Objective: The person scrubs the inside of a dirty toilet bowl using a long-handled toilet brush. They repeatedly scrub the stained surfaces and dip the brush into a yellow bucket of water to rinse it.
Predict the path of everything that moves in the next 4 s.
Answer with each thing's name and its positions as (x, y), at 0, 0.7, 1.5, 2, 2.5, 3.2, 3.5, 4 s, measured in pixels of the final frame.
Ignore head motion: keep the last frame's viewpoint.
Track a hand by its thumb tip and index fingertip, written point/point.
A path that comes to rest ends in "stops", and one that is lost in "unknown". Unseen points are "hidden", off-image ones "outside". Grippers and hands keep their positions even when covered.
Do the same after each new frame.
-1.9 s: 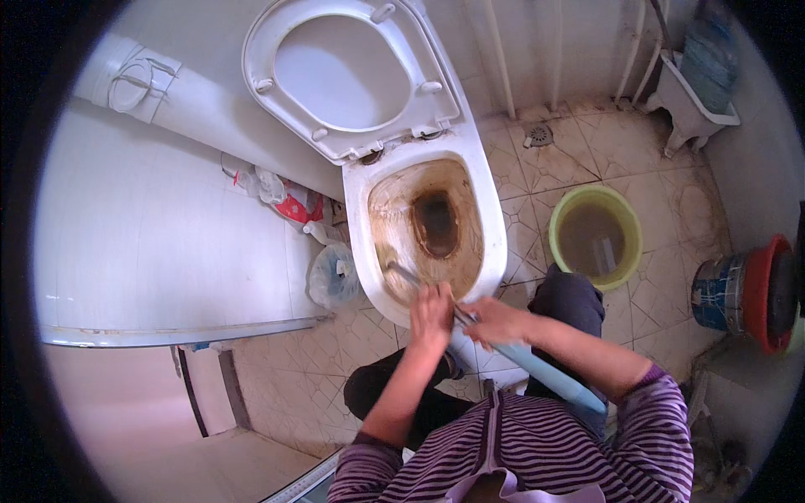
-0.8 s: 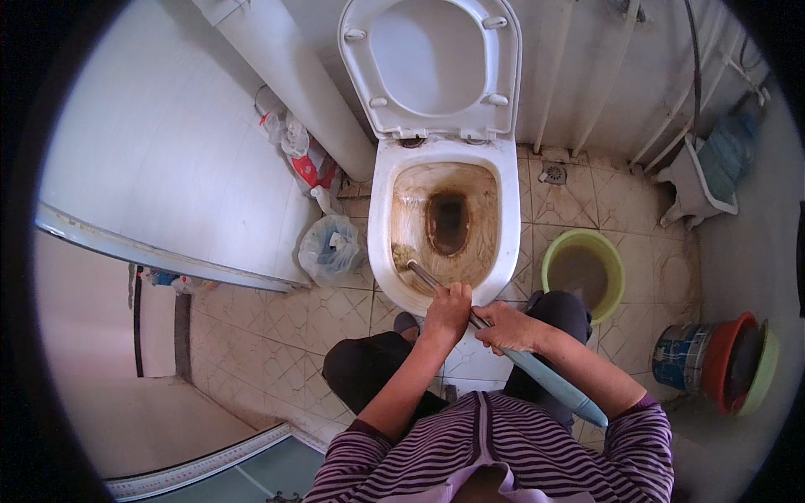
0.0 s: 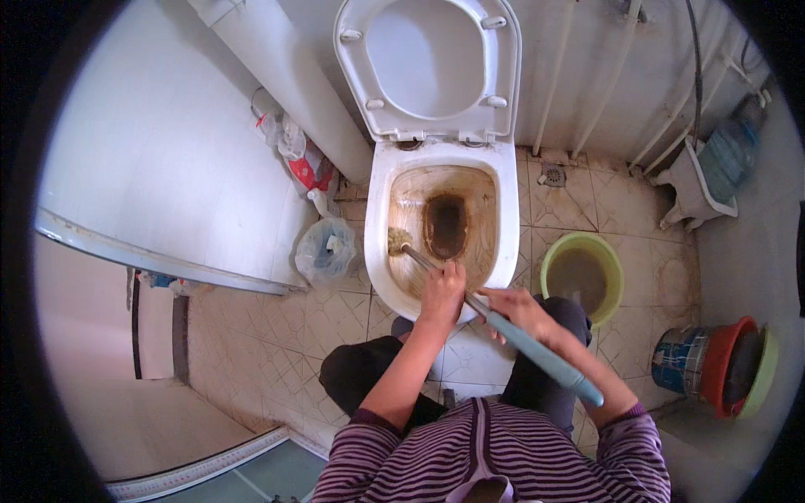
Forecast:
long blue-handled toilet brush: (485, 313) (481, 309) (499, 278) (472, 292) (470, 296) (507, 286) (522, 275) (507, 289)
left hand: (453, 277)/(453, 276) (443, 276)/(443, 275) (442, 259)/(442, 253) (436, 253)/(437, 245) (448, 261)/(447, 260) (458, 271)/(459, 271) (485, 277)/(480, 277) (464, 269)/(465, 272)
right hand: (492, 309)/(479, 293) (465, 299)/(466, 286) (481, 259)/(466, 257) (461, 281)/(454, 276) (459, 286)/(451, 279) (476, 282)/(469, 284) stops

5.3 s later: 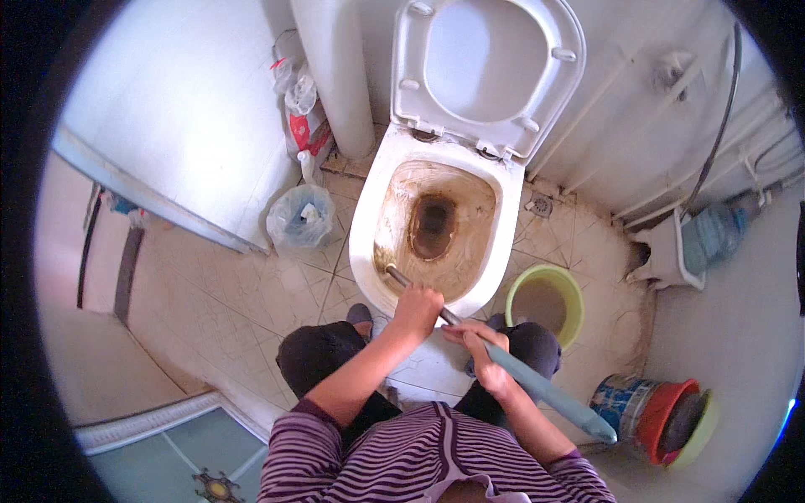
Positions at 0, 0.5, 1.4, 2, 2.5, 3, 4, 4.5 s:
long blue-handled toilet brush: (485, 345) (464, 342) (491, 300) (432, 165) (441, 165) (470, 165) (341, 278) (364, 293)
left hand: (429, 293)/(429, 294) (413, 297)/(414, 298) (436, 284)/(427, 279) (440, 233)/(430, 243) (424, 229)/(415, 234) (433, 230)/(423, 234) (437, 285)/(439, 276) (461, 279)/(455, 259)
right hand: (468, 327)/(455, 325) (448, 322)/(438, 317) (472, 287)/(462, 280) (411, 161)/(411, 186) (418, 155)/(412, 176) (446, 152)/(444, 171) (352, 280)/(355, 274) (382, 286)/(378, 276)

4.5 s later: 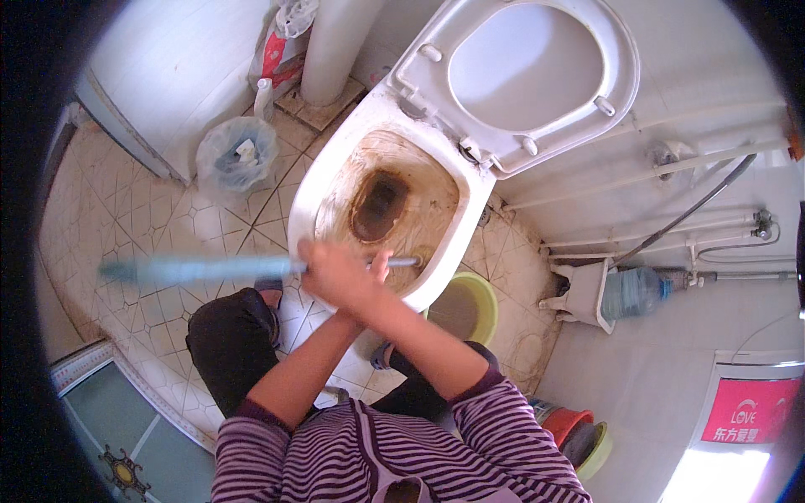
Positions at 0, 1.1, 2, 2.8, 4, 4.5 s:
long blue-handled toilet brush: (287, 267) (286, 190) (302, 256) (294, 306) (279, 270) (279, 276)
left hand: (391, 269)/(390, 247) (364, 208)/(363, 210) (375, 226)/(368, 227) (364, 268)/(333, 268) (365, 258)/(344, 255) (357, 252)/(345, 245)
right hand: (314, 268)/(312, 254) (305, 208)/(304, 194) (327, 256)/(320, 241) (314, 296)/(312, 281) (304, 271)/(306, 259) (311, 282)/(311, 268)

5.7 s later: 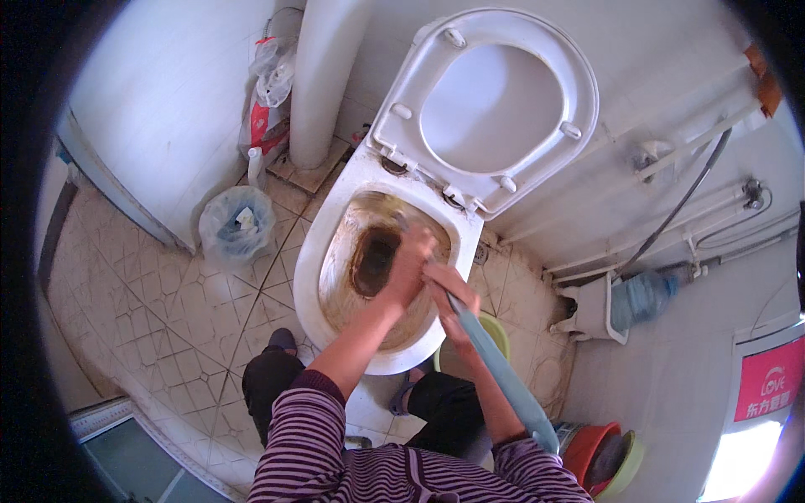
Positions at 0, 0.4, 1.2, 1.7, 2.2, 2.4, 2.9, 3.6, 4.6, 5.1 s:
long blue-handled toilet brush: (462, 312) (467, 307) (478, 281) (468, 270) (478, 282) (493, 291) (472, 301) (484, 307) (498, 314) (533, 337)
left hand: (438, 260)/(436, 254) (436, 254)/(432, 252) (444, 243)/(436, 245) (423, 230)/(411, 228) (434, 236)/(429, 227) (453, 251)/(449, 240) (430, 247)/(429, 238) (442, 251)/(441, 238) (461, 264)/(455, 256) (493, 289)/(495, 279)
right hand: (434, 286)/(430, 277) (429, 273)/(425, 264) (436, 252)/(432, 241) (427, 248)/(421, 238) (437, 254)/(433, 245) (460, 267)/(457, 256) (442, 277)/(437, 271) (458, 281)/(454, 273) (476, 286)/(471, 277) (518, 311)/(511, 306)

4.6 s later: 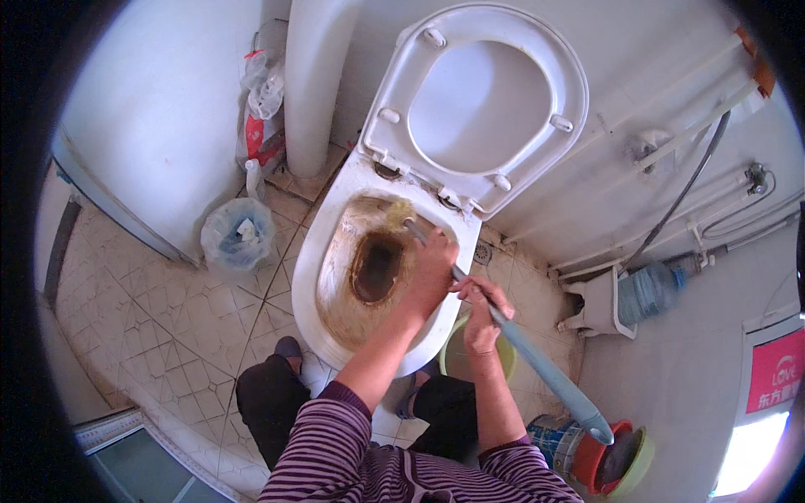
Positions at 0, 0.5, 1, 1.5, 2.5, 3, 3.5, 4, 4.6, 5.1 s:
long blue-handled toilet brush: (498, 317) (535, 339) (533, 373) (525, 400) (520, 389) (489, 347) (471, 355) (483, 360) (464, 359) (450, 380)
left hand: (461, 268)/(454, 260) (494, 291)/(496, 281) (492, 324)/(490, 313) (485, 348)/(486, 339) (438, 369)/(440, 366) (412, 346)/(414, 342) (430, 346)/(431, 347) (432, 349)/(431, 352) (419, 342)/(418, 344) (400, 359)/(405, 348)
right hand: (474, 289)/(469, 280) (517, 314)/(510, 309) (511, 341)/(506, 333) (514, 375)/(508, 368) (477, 378)/(469, 364) (451, 337)/(440, 331) (442, 337)/(434, 325) (455, 341)/(444, 336) (436, 336)/(428, 335) (432, 355)/(422, 354)

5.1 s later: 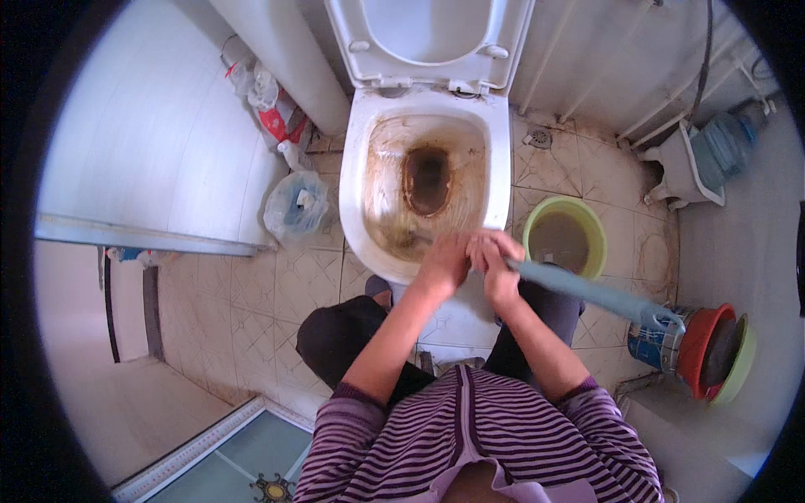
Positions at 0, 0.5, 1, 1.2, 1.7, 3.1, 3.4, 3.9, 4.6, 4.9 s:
long blue-handled toilet brush: (518, 268) (498, 314) (485, 315) (488, 258) (470, 270) (468, 263) (481, 227) (463, 233) (468, 272) (465, 277)
left hand: (467, 258)/(470, 246) (458, 268)/(460, 260) (446, 277)/(446, 264) (441, 245)/(440, 230) (431, 244)/(427, 237) (434, 227)/(430, 222) (440, 205)/(438, 200) (430, 198)/(427, 198) (437, 234)/(432, 232) (437, 227)/(438, 221)
right hand: (485, 242)/(475, 244) (467, 271)/(458, 265) (459, 282)/(450, 275) (453, 242)/(445, 231) (448, 244)/(439, 239) (443, 232)/(434, 227) (449, 206)/(440, 204) (436, 208)/(429, 203) (441, 237)/(433, 232) (442, 238)/(436, 231)

